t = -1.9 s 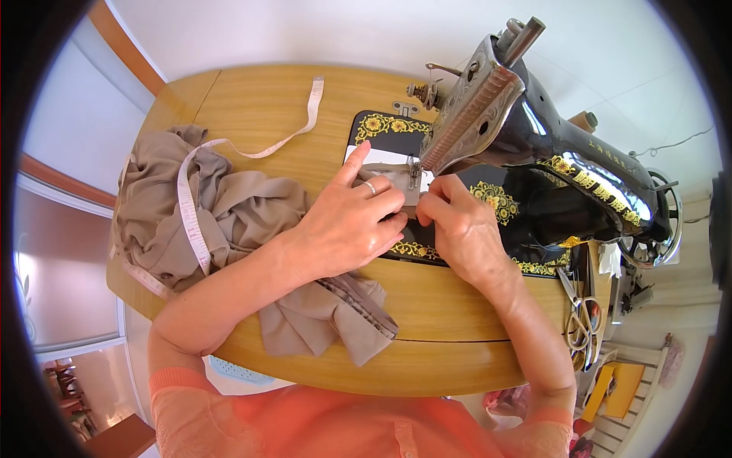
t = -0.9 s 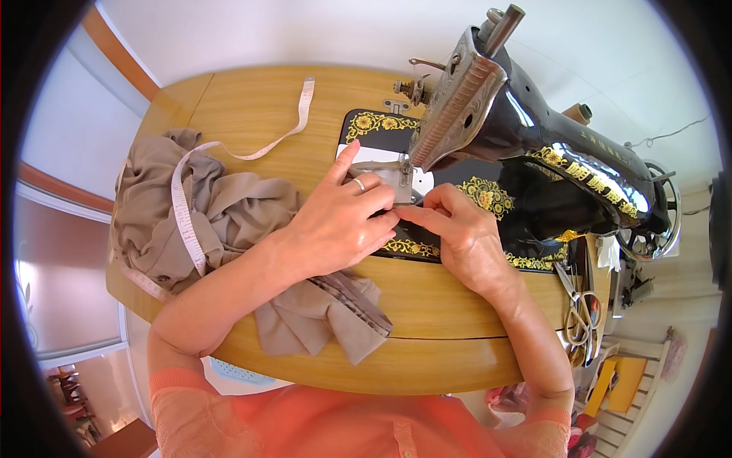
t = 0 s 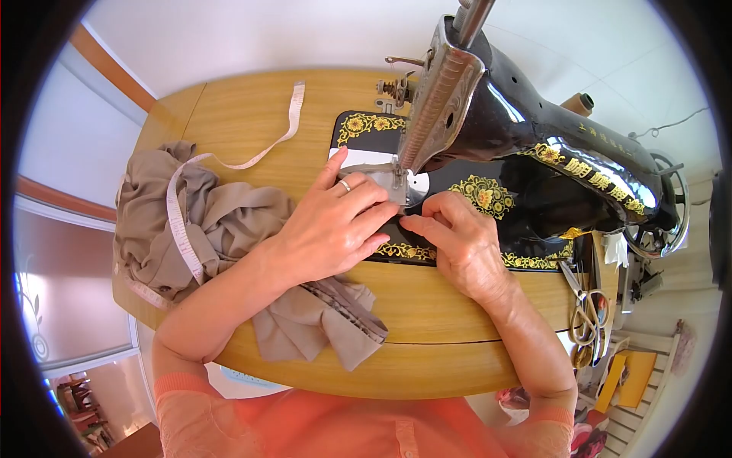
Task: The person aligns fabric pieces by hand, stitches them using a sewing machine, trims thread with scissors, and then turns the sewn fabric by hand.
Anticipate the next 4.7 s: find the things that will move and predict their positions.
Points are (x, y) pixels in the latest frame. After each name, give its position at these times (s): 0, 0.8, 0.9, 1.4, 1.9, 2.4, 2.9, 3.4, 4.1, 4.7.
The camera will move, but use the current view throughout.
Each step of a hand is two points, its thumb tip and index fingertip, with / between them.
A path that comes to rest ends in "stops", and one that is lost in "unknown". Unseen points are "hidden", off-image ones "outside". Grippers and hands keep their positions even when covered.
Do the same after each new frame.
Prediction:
left hand: (375, 238)/(391, 211) (378, 241)/(395, 212) (377, 241)/(396, 214) (374, 239)/(390, 216) (375, 236)/(391, 216) (372, 237)/(389, 221) (377, 237)/(391, 217) (381, 240)/(395, 213) (380, 234)/(397, 206) (372, 221)/(391, 204)
right hand: (430, 232)/(410, 220) (432, 235)/(407, 216) (432, 236)/(407, 218) (439, 228)/(420, 213) (438, 230)/(414, 210) (432, 232)/(409, 205) (434, 232)/(412, 204) (438, 228)/(414, 197) stops

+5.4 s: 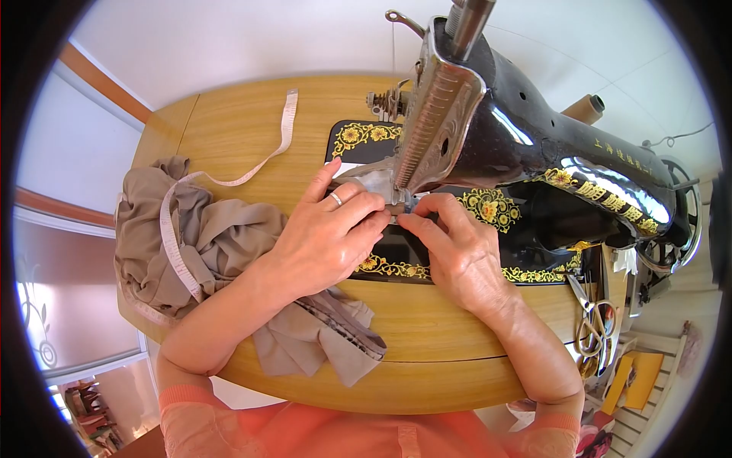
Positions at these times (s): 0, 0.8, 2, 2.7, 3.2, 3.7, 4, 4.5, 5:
left hand: (366, 238)/(385, 219) (366, 239)/(387, 219) (368, 235)/(384, 204) (372, 230)/(384, 201) (374, 233)/(385, 200) (380, 240)/(384, 196) (385, 242)/(383, 193) (381, 250)/(381, 201) (378, 231)/(384, 194)
right hand: (433, 240)/(411, 217) (434, 243)/(413, 215) (434, 235)/(413, 206) (436, 226)/(416, 209) (450, 146)/(445, 160) (445, 113)/(432, 103) (461, 91)/(435, 81) (459, 91)/(434, 80) (661, 276)/(672, 257)

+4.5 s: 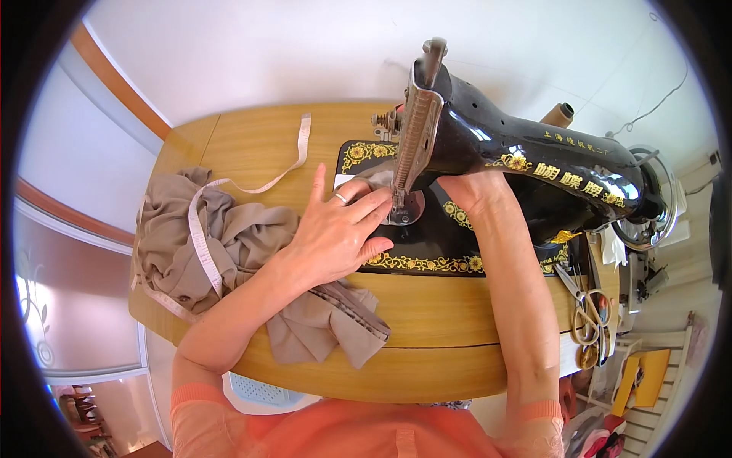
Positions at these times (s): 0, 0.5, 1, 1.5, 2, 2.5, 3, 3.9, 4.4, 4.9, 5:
taupe fabric garment: (245, 235) (245, 238) (235, 241) (244, 244) (242, 246) (241, 249) (241, 255) (230, 239) (229, 239) (227, 236) (289, 277)
left hand: (385, 247)/(384, 206) (381, 231)/(386, 200) (372, 174)/(373, 158) (381, 184)/(383, 167) (384, 189)/(386, 170) (385, 197)/(378, 192) (379, 200)/(371, 197) (340, 194)/(341, 185) (337, 195)/(338, 186) (331, 195)/(328, 185) (334, 195)/(331, 186)
right hand: (444, 112)/(424, 105) (630, 236)/(636, 216) (673, 196)/(659, 193) (644, 245)/(646, 233) (453, 112)/(415, 107) (662, 249)/(671, 233) (677, 192)/(663, 194) (680, 189)/(663, 188) (676, 190)/(658, 197) (675, 195)/(668, 189) (672, 200)/(670, 187)

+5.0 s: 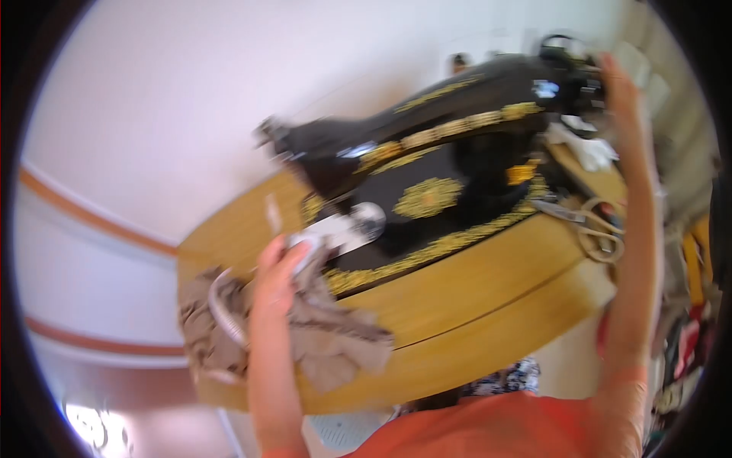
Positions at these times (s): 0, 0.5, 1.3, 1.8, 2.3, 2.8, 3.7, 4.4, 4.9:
taupe fabric garment: (300, 321) (269, 327) (274, 322) (262, 306) (261, 305) (270, 303) (270, 305) (261, 317) (266, 323)
left hand: (305, 244)/(302, 238) (339, 260)/(332, 259) (348, 259)/(338, 257) (321, 243)/(324, 240) (321, 244)/(323, 239) (357, 275)/(364, 274) (352, 271)/(362, 273) (318, 249)/(325, 225) (352, 239)/(348, 236)
right hand: (603, 62)/(598, 51) (556, 167)/(542, 175) (455, 228)/(447, 235) (349, 249)/(347, 248) (349, 248)/(352, 251) (360, 246)/(350, 237) (361, 240)/(349, 231) (662, 82)/(657, 57) (606, 81)/(602, 66)

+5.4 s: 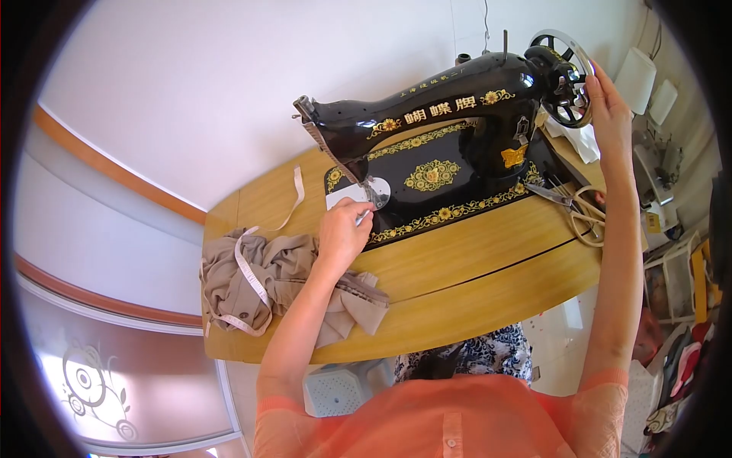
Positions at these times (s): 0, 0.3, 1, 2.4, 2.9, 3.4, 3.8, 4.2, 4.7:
taupe fabric garment: (284, 273) (284, 272) (279, 273) (316, 281) (266, 274) (263, 273) (262, 275) (265, 274) (273, 272)
scissors with cream loop handles: (573, 206) (573, 206) (573, 206) (573, 202) (471, 250) (360, 235) (350, 233) (386, 255) (462, 201)
left hand: (368, 214)/(371, 208) (367, 215)/(369, 204) (341, 203)/(339, 198) (335, 208)/(339, 209) (336, 211)/(341, 209) (336, 209)/(338, 207) (336, 210)/(340, 207) (336, 217)/(337, 214) (356, 240)/(355, 236)
right hand: (588, 73)/(588, 60) (588, 73)/(588, 60) (585, 67)/(583, 55) (589, 217)/(588, 214) (479, 292)/(471, 241) (355, 209)/(358, 250) (342, 208)/(348, 248) (375, 265)/(394, 268) (475, 219)/(468, 189)

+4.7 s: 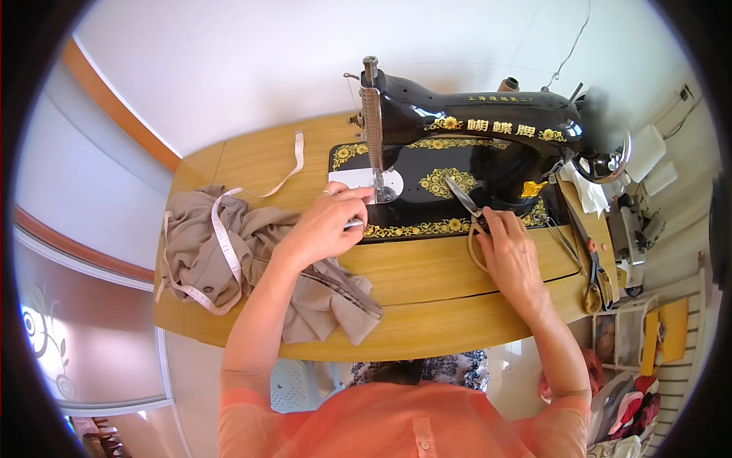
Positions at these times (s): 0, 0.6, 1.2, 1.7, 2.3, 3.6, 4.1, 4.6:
taupe fabric garment: (256, 246) (293, 270) (302, 276) (330, 303) (303, 262) (277, 253) (275, 255) (271, 254)
scissors with cream loop handles: (477, 216) (486, 220) (486, 220) (521, 244) (593, 232) (610, 232) stops
left hand: (358, 229)/(358, 225) (346, 209)/(344, 201) (358, 216)/(359, 212) (383, 269)/(382, 263) (418, 283)/(424, 251) (375, 283)/(393, 264) (353, 284)/(356, 266) (351, 271)/(344, 257)
right hand: (484, 237)/(487, 208) (434, 346)/(423, 339) (495, 282)/(506, 281) (530, 278)/(536, 268) (600, 245)/(602, 245) (410, 298)/(422, 291) (379, 311)/(386, 303) (372, 266)/(373, 247)

